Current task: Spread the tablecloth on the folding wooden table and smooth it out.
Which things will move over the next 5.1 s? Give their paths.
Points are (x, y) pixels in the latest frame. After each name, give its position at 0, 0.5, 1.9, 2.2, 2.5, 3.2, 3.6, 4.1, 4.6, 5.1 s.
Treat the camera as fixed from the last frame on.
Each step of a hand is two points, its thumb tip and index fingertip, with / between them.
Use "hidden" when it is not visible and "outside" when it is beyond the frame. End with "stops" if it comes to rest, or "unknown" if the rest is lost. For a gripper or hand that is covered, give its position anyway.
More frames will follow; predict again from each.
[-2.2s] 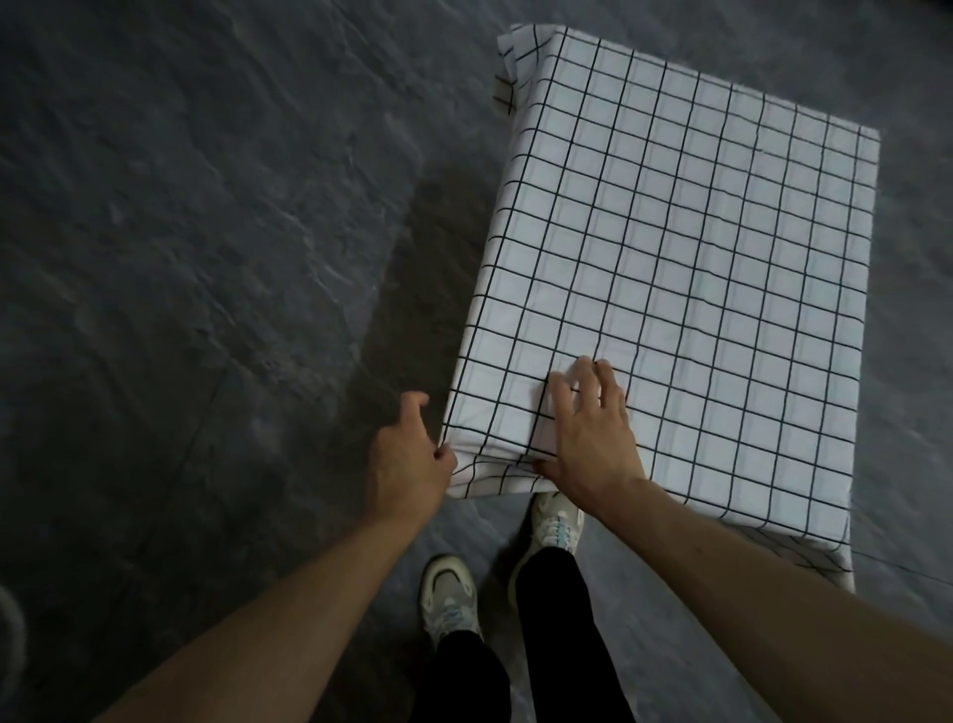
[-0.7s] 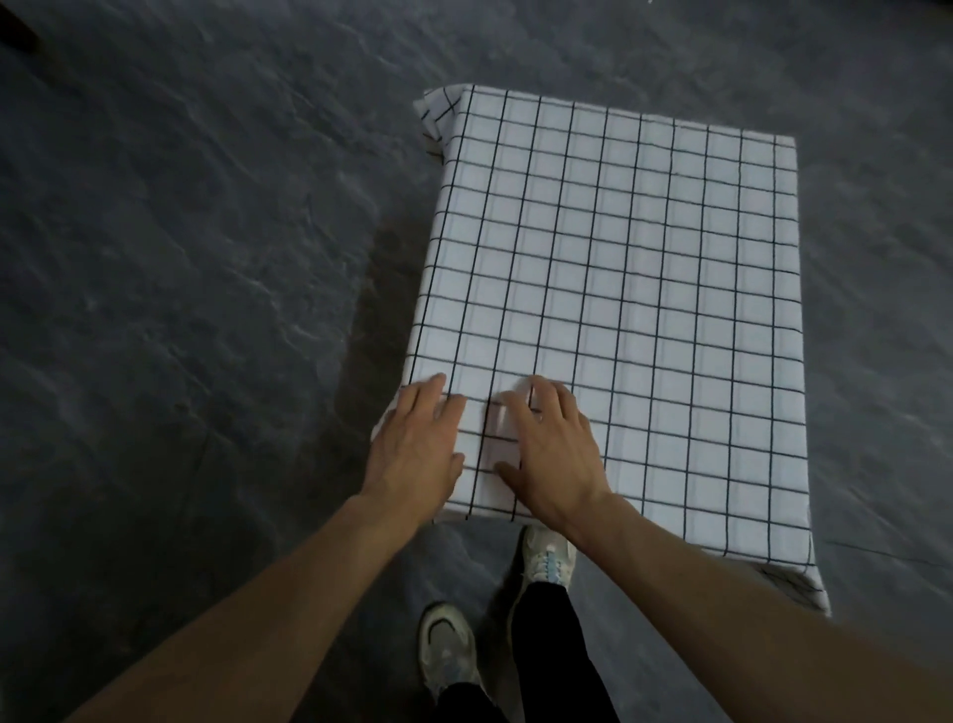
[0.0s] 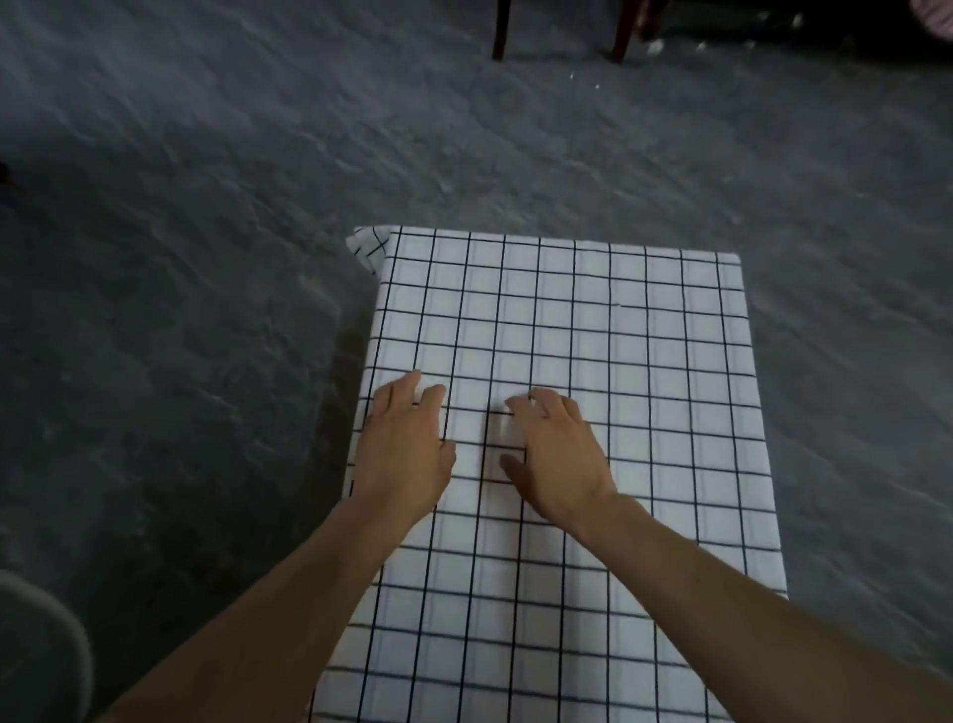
white checkered tablecloth: (554, 455) (547, 393) (531, 389) (548, 423) (555, 438) (515, 467) (506, 482) (511, 488) (545, 433) (546, 394)
left hand: (454, 432)/(439, 375) (435, 354)/(428, 263) (408, 349)/(399, 290) (386, 430)/(378, 382) (378, 491)/(367, 447) (334, 625)/(341, 574) (310, 674)/(335, 633) (316, 579)/(318, 541) (415, 386)/(404, 345) (447, 280)/(438, 244)
right hand: (505, 455)/(508, 400) (446, 358)/(451, 269) (417, 333)/(394, 269) (405, 440)/(391, 350) (410, 444)/(395, 353) (369, 587)/(362, 483) (368, 596)/(364, 487) (363, 507)/(378, 432) (499, 361)/(503, 321) (496, 304)/(505, 267)

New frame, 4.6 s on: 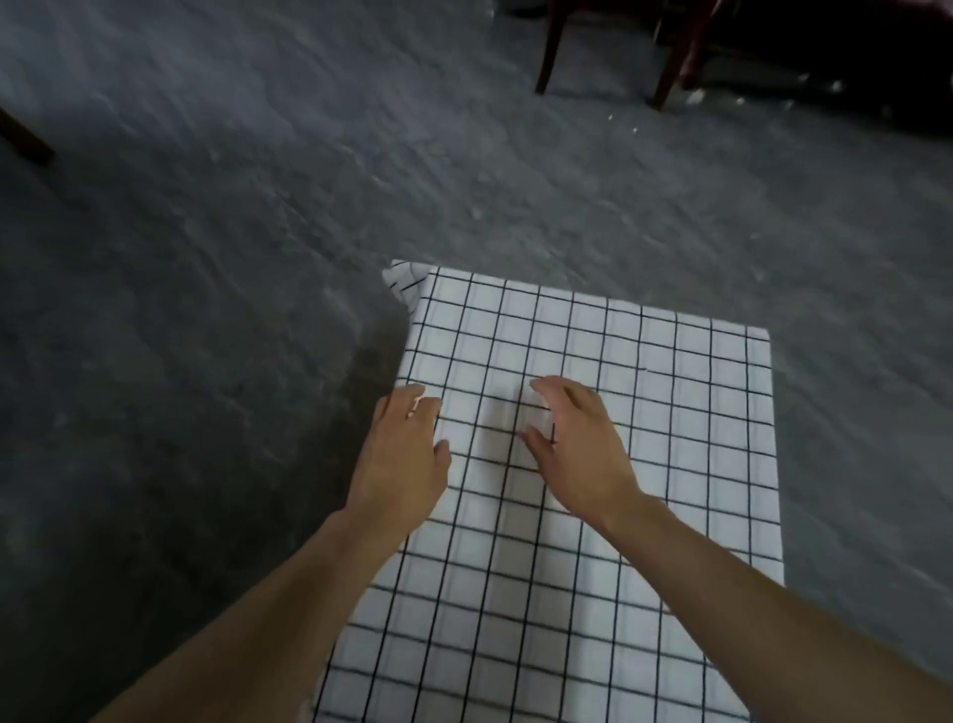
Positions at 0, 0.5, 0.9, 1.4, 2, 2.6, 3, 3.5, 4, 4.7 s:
white checkered tablecloth: (566, 499) (568, 467) (554, 446) (555, 444) (568, 449) (556, 437) (563, 429) (565, 430) (570, 426) (578, 474)
left hand: (442, 437)/(434, 394) (480, 327)/(474, 290) (501, 314)/(508, 265) (497, 321)/(509, 273) (556, 321)/(552, 282) (662, 343)/(666, 321) (696, 360)/(710, 312) (701, 364)/(725, 317) (693, 368)/(721, 317) (740, 496)/(779, 471)
right hand: (527, 422)/(534, 380) (526, 359)/(538, 322) (513, 349)/(534, 288) (516, 345)/(524, 277) (637, 353)/(664, 303) (694, 353)/(713, 317) (715, 365)/(736, 324) (711, 361)/(744, 334) (765, 391)/(760, 368) (782, 518)/(762, 500)

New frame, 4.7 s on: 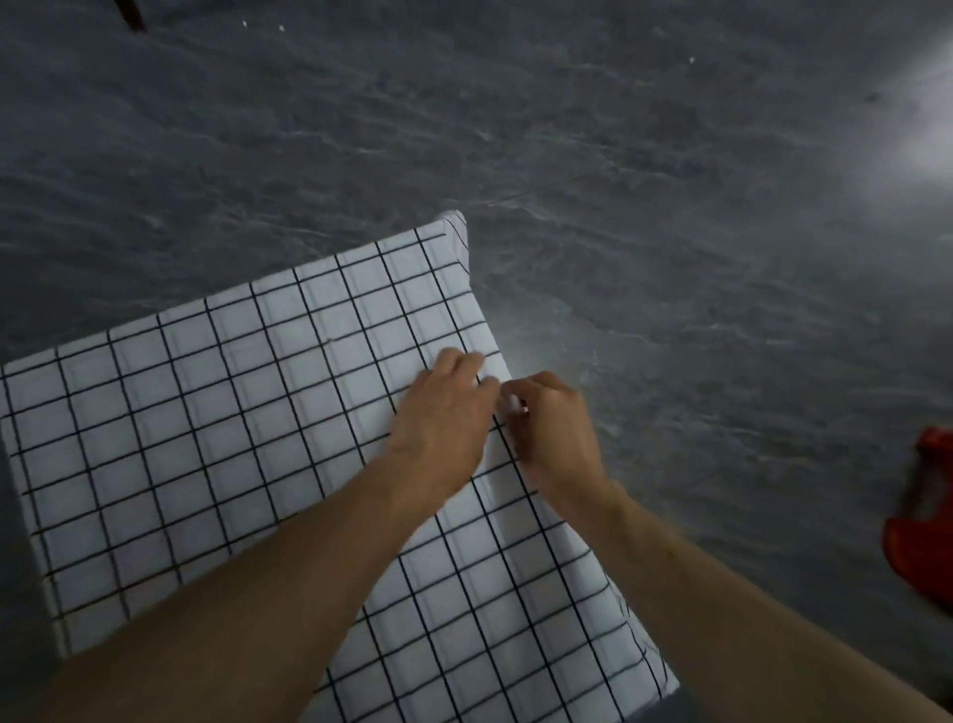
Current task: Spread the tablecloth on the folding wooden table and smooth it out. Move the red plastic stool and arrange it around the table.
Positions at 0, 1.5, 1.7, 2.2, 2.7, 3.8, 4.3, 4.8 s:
white checkered tablecloth: (313, 499) (366, 504) stops

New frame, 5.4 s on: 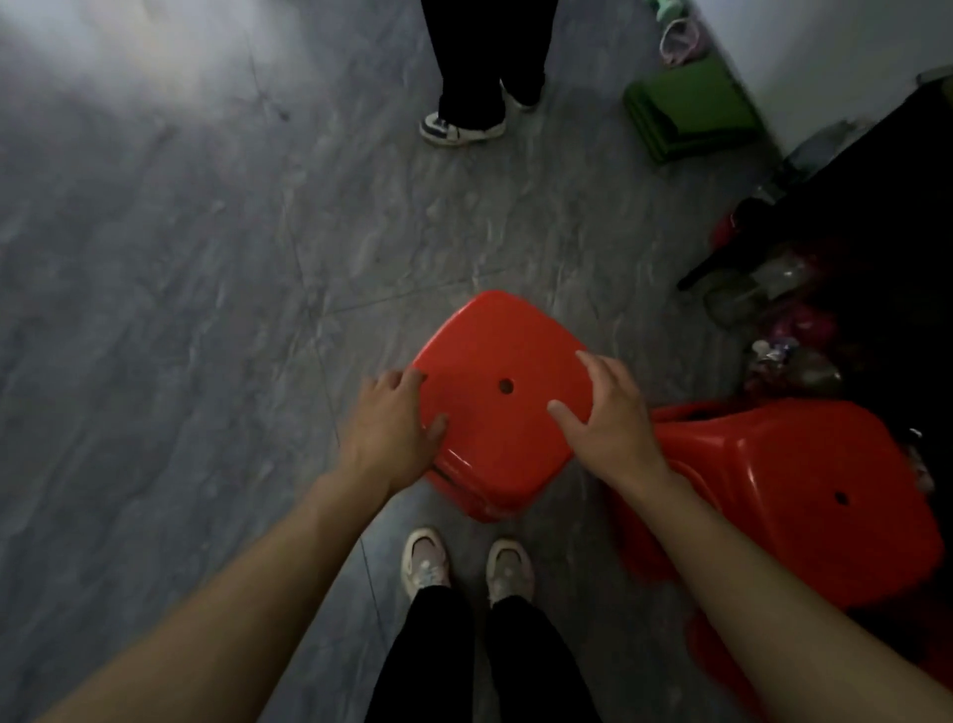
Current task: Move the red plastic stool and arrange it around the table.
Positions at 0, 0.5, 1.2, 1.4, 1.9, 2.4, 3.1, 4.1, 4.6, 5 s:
red plastic stool: (502, 400) (503, 400) (487, 400) (448, 412) (252, 551) outside hidden hidden hidden outside
left hand: (445, 411)/(419, 367) (459, 415)/(418, 359) (447, 429)/(386, 374) (404, 463)/(319, 419) outside unknown
right hand: (550, 404)/(584, 353) (537, 408)/(575, 347) (529, 405)/(558, 335) (483, 416)/(499, 323) (216, 611)/(178, 502) outside unknown

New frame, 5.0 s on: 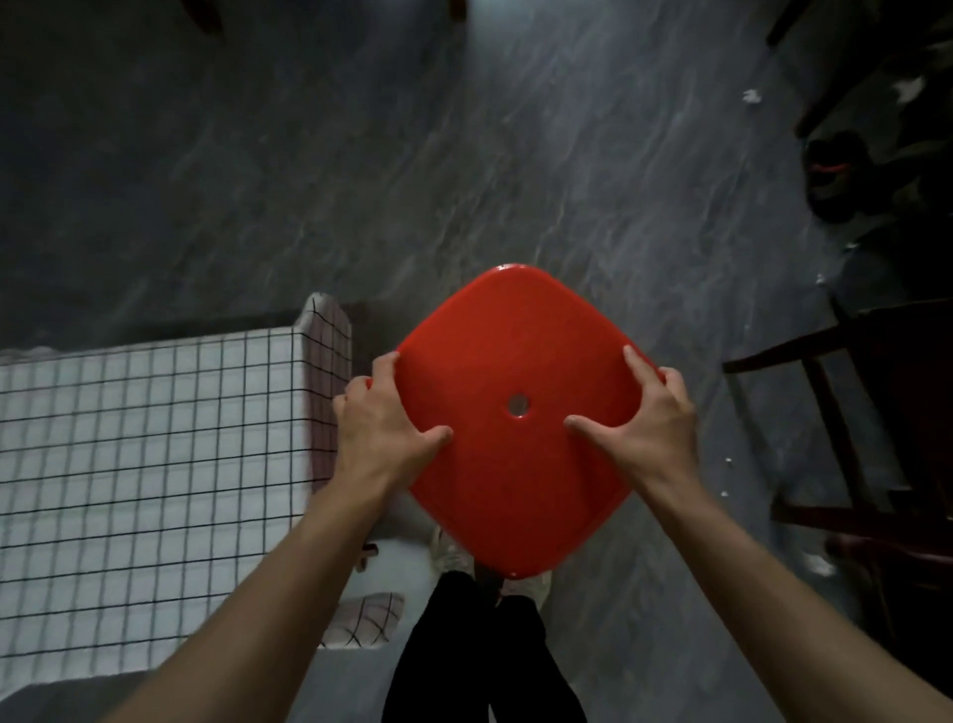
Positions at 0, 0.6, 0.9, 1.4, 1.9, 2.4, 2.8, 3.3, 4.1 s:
red plastic stool: (517, 417) (498, 396) (493, 390) (487, 398) stops
left hand: (454, 426)/(393, 350) (447, 401)/(403, 350) (437, 392)/(397, 338) (405, 371)/(357, 333) (246, 633)/(113, 560) unknown
right hand: (565, 417)/(632, 343) (528, 392)/(574, 337) (517, 387)/(564, 334) (475, 380)/(525, 320) (379, 611)/(432, 448) unknown

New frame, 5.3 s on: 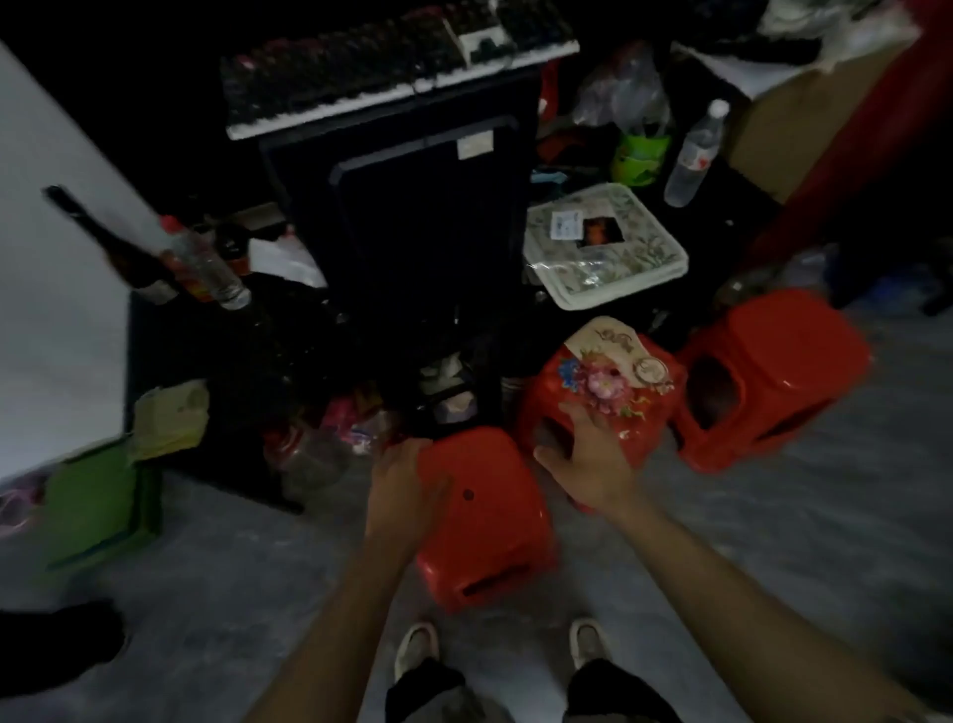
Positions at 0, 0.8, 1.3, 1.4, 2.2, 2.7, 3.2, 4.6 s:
red plastic stool: (479, 514) (479, 514) (475, 513) (474, 510) (590, 651) outside outside outside
left hand: (442, 477)/(431, 450) (438, 481)/(431, 440) (431, 491)/(432, 448) (434, 493)/(430, 446) (585, 656)/(587, 571) outside outside outside
right hand: (536, 449)/(562, 405) (498, 499)/(539, 481) (495, 520)/(537, 489) (495, 518)/(536, 491) (649, 694)/(714, 714) outside outside outside

